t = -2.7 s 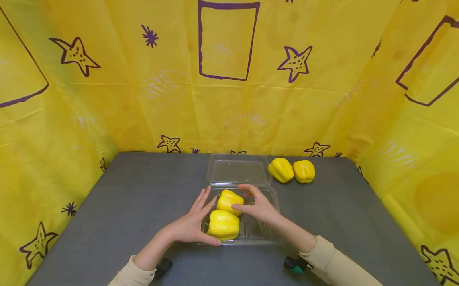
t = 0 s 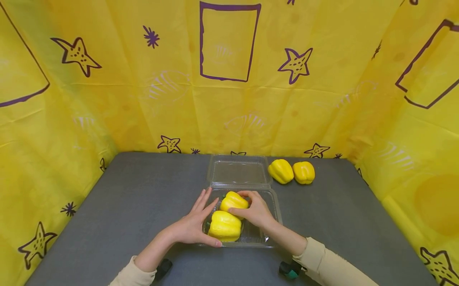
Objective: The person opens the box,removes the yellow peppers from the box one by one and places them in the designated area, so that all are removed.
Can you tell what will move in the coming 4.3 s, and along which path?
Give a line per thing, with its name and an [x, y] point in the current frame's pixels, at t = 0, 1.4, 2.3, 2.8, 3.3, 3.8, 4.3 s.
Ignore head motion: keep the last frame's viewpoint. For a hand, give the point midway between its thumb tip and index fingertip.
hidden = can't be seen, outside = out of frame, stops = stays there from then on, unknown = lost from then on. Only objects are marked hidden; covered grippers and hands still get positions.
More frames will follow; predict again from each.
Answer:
yellow bell pepper: [235, 204] [238, 205] [243, 203] [244, 202] [250, 198] [261, 191] [273, 184]
right hand: [231, 203] [234, 204] [241, 201] [242, 200] [248, 196] [260, 188] [275, 182]

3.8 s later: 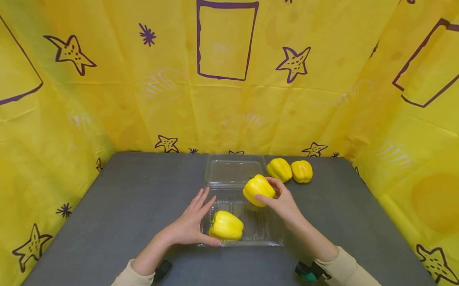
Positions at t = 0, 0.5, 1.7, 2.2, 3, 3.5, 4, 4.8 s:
yellow bell pepper: [259, 191] [271, 184] [308, 175] [321, 174] stops
right hand: [258, 188] [273, 181] [311, 171] [323, 170] [331, 169] [331, 170] [329, 171] [328, 173]

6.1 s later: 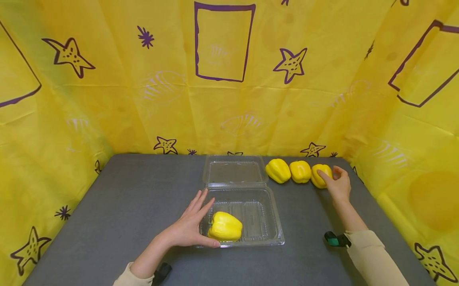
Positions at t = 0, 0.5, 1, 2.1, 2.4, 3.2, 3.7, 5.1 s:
right hand: [328, 168] [318, 166] [296, 169] [250, 189] [240, 199] [226, 218] [220, 225] [220, 227]

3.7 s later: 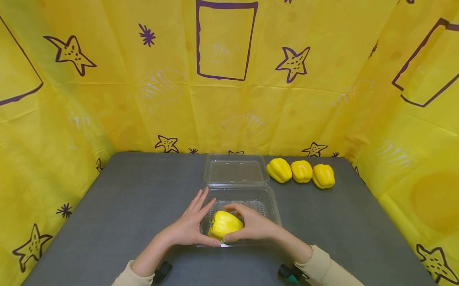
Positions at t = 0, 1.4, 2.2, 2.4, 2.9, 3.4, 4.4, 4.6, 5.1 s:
yellow bell pepper: [227, 225] [228, 224] [235, 217] [238, 214] [248, 207] [263, 194] [297, 184] [303, 182] [319, 180]
right hand: [221, 224] [220, 227] [229, 217] [232, 215] [244, 206] [261, 192] [299, 179] [305, 178] [321, 178]

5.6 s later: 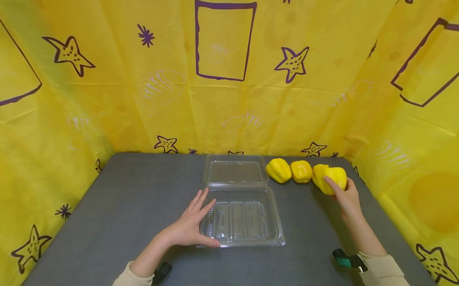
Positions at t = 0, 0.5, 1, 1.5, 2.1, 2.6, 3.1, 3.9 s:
yellow bell pepper: [332, 180] [343, 180] [350, 181] [351, 183] [348, 185] [346, 185] [346, 185] hidden
right hand: [333, 178] [344, 178] [350, 179] [351, 182] stops

